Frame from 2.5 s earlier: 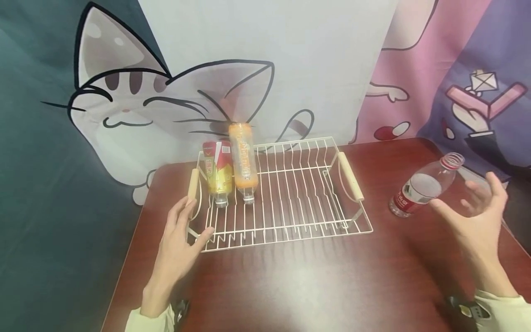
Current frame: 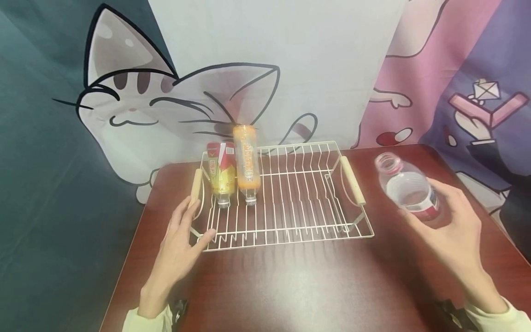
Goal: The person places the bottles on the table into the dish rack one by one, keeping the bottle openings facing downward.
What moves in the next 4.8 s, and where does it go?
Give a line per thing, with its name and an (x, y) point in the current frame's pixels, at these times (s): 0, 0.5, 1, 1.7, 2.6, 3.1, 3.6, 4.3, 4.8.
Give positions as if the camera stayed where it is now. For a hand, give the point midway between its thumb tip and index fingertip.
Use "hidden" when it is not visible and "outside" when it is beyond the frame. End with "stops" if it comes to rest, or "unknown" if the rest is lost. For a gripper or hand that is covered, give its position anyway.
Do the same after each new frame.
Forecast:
clear plastic water bottle with red and white label: (410, 190) (374, 199) (349, 209) (315, 230) (300, 239) (302, 234) (298, 220) (306, 219) (316, 201)
left hand: (205, 215) (203, 213) (217, 212) (284, 238) (289, 245) (285, 241) (279, 233) (285, 239) (264, 233)
right hand: (417, 197) (395, 202) (370, 207) (339, 224) (323, 233) (335, 226) (349, 197) (326, 194) (327, 171)

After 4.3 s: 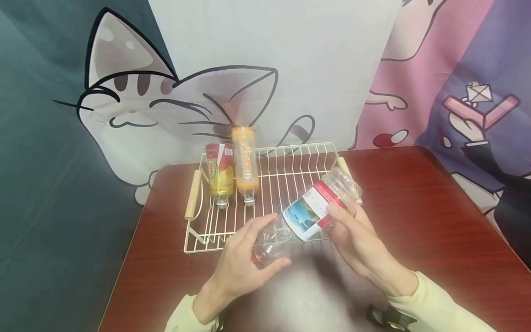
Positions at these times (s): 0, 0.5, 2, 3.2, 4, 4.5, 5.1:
clear plastic water bottle with red and white label: (303, 218) (313, 200) (286, 115) (274, 150) (273, 163) stops
left hand: (283, 238) (261, 231) (209, 218) stops
right hand: (323, 193) (324, 171) (281, 81) (271, 120) (269, 138) stops

